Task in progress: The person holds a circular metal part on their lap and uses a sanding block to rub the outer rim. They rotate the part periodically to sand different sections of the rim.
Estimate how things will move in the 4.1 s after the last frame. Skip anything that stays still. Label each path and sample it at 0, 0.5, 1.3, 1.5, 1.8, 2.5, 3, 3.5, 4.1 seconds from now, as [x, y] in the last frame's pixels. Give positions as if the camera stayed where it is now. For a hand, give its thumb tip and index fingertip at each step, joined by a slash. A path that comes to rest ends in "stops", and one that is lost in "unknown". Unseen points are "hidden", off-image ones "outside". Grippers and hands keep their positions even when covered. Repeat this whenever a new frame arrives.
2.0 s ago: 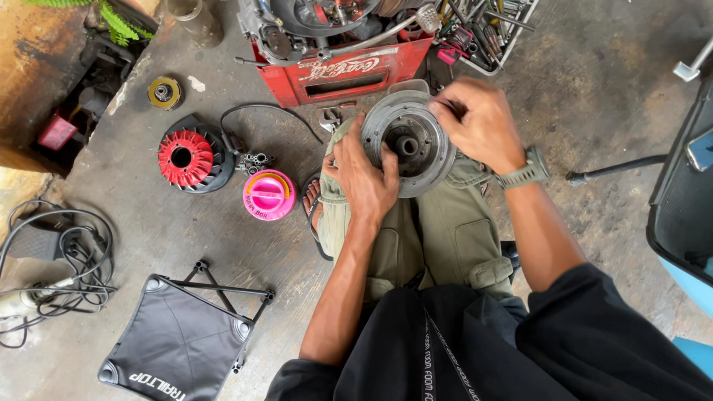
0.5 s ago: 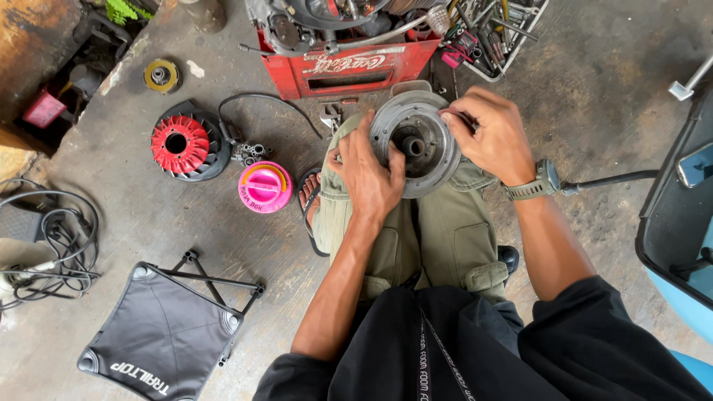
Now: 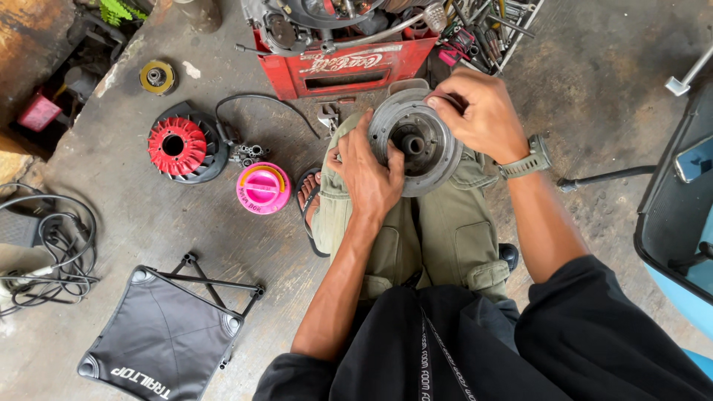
round grey metal flywheel: [414, 144] [413, 144] [413, 140] [412, 142] [409, 141] [410, 141] [417, 129] [417, 125] [422, 117]
reddish sandpaper piece: [451, 101] [466, 109] [478, 94] [517, 65] [576, 39] [441, 85] [424, 86] stops
left hand: [395, 146]/[372, 113] [392, 145]/[369, 111] [391, 147]/[367, 113] [389, 148]/[365, 114] [389, 145]/[363, 114] [387, 140]/[360, 111] [370, 132]/[362, 103] [369, 127]/[362, 98] [363, 113]/[364, 93]
right hand: [434, 99]/[438, 102] [441, 106]/[442, 108] [436, 100]/[443, 104] [445, 70]/[449, 72] [529, 45]/[532, 43] [422, 103]/[429, 100] [419, 114]/[425, 111] [420, 120]/[424, 123] [478, 80]/[478, 74]

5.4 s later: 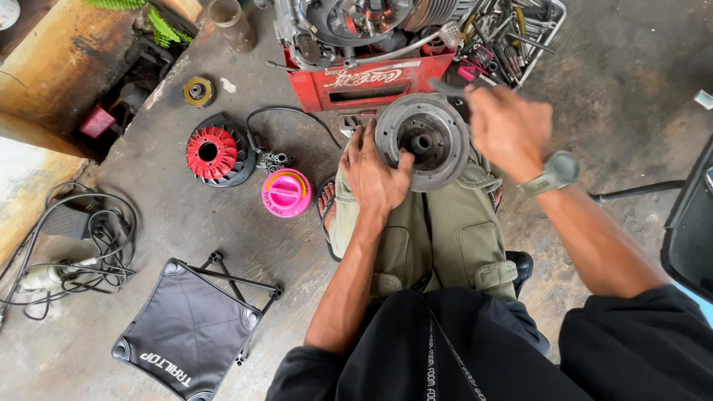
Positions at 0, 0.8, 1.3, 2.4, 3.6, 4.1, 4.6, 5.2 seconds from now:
flat metal file: [449, 88] [427, 118] [475, 103] [475, 93] [439, 82] [421, 106] [438, 82] [433, 84]
left hand: [404, 157]/[371, 122] [404, 156]/[374, 123] [403, 157]/[373, 123] [408, 138]/[395, 106] [397, 143]/[372, 115] stops
right hand: [464, 114]/[458, 104] [456, 132]/[452, 125] [491, 121]/[488, 114] [501, 115]/[498, 105] [474, 85]/[460, 90] [429, 101]/[447, 99] [448, 72]/[465, 67] [445, 78]/[459, 73]

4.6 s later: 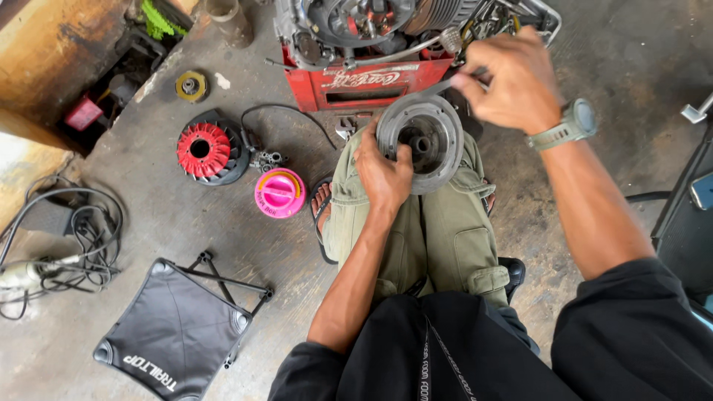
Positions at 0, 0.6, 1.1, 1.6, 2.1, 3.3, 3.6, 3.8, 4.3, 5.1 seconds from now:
round grey metal flywheel: [420, 144] [420, 141] [419, 145] [414, 135] [413, 131] [413, 123] [414, 124] [415, 124] [430, 124] [435, 132]
flat metal file: [440, 87] [435, 89] [415, 112] [406, 93] [432, 95] [453, 141] [443, 150] [471, 136] [475, 129] [489, 133]
left hand: [401, 147]/[377, 115] [399, 148]/[376, 116] [401, 152]/[377, 121] [397, 148]/[370, 121] [397, 144]/[368, 119] [393, 118]/[365, 89] [391, 120]/[365, 92] [392, 122]/[368, 92] [407, 125]/[386, 93] [416, 125]/[399, 89]
right hand: [451, 77]/[468, 73] [448, 83]/[462, 79] [425, 107]/[442, 104] [425, 85]/[437, 82] [445, 92]/[459, 97] [474, 143]/[485, 143] [465, 145]/[477, 146] [486, 128]/[500, 134] [488, 132]/[499, 144] [503, 129]/[517, 133]

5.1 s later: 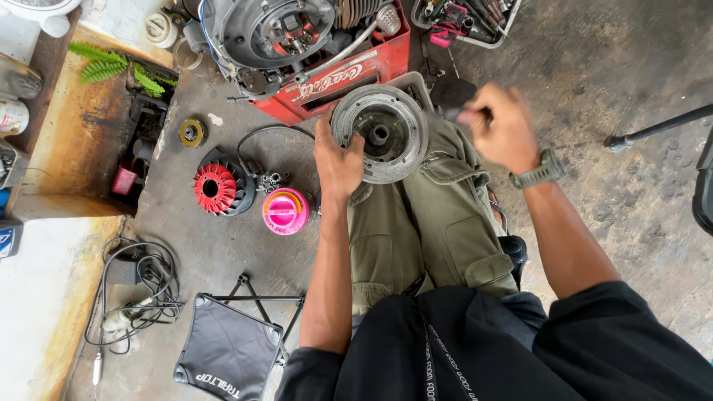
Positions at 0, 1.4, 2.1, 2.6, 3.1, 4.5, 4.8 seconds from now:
flat metal file: [443, 114] [427, 128] [426, 135] [421, 115] [411, 106] [421, 115] [420, 112]
right hand: [457, 105]/[474, 106] [435, 139]/[448, 143] [439, 138]/[454, 139] [436, 121]/[449, 126] [432, 108]/[442, 111] [436, 111]/[447, 113] [437, 113]/[447, 114]

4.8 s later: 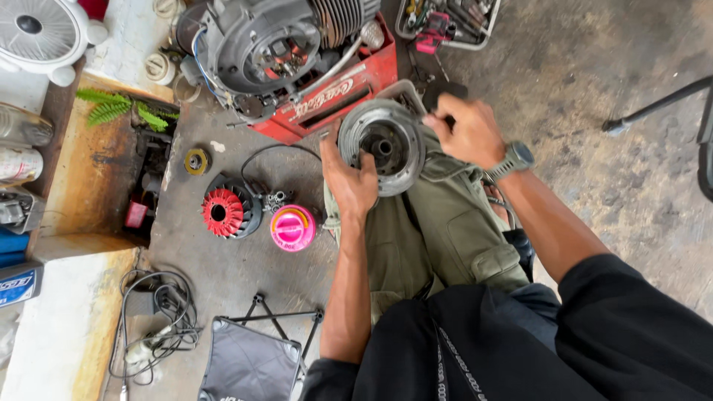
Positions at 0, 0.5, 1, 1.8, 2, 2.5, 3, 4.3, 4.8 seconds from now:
flat metal file: [411, 118] [411, 121] [393, 112] [387, 115] [405, 98] [368, 116] [408, 98] [413, 103] [371, 123]
left hand: [360, 154]/[334, 120] [358, 153]/[332, 119] [360, 158]/[336, 122] [363, 159]/[336, 124] [360, 157]/[328, 124] [361, 155]/[333, 126] [367, 137]/[358, 102] [369, 151]/[349, 116] [370, 153]/[349, 117]
right hand: [428, 118]/[438, 118] [425, 116]/[437, 124] [411, 114]/[422, 113] [407, 104]/[421, 114] [412, 95]/[428, 101] [390, 106]/[406, 111] [430, 102]/[443, 98] [436, 116]/[446, 112] [395, 122]/[406, 119]

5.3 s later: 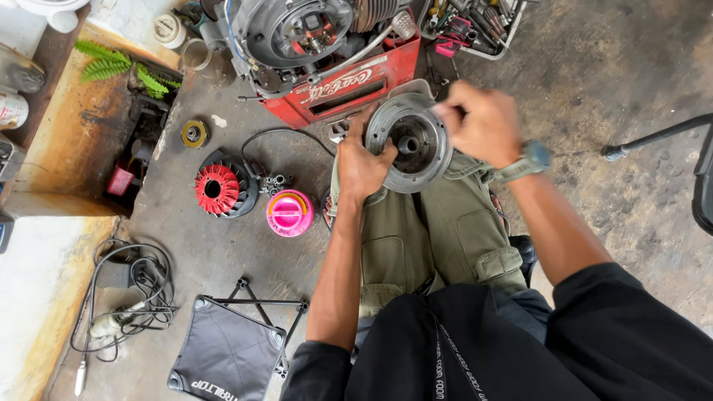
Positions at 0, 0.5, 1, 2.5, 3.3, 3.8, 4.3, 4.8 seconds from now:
round grey metal flywheel: [408, 143] [408, 142] [410, 143] [403, 146] [371, 156] [369, 146] [374, 141] [377, 140]
flat metal file: [419, 105] [437, 100] [427, 105] [433, 106] [396, 109] [456, 71] [428, 114] hidden
left hand: [389, 140]/[373, 99] [389, 139]/[374, 98] [391, 140]/[376, 98] [382, 145]/[365, 106] [348, 157]/[330, 123] [343, 147]/[321, 117] [348, 144]/[331, 110] [352, 145]/[334, 111]
right hand: [434, 109]/[443, 111] [458, 106]/[469, 107] [448, 107]/[458, 108] [447, 111]/[456, 109] [410, 109]/[435, 113] [461, 87]/[457, 83] [429, 116]/[432, 112] [424, 107]/[413, 102]

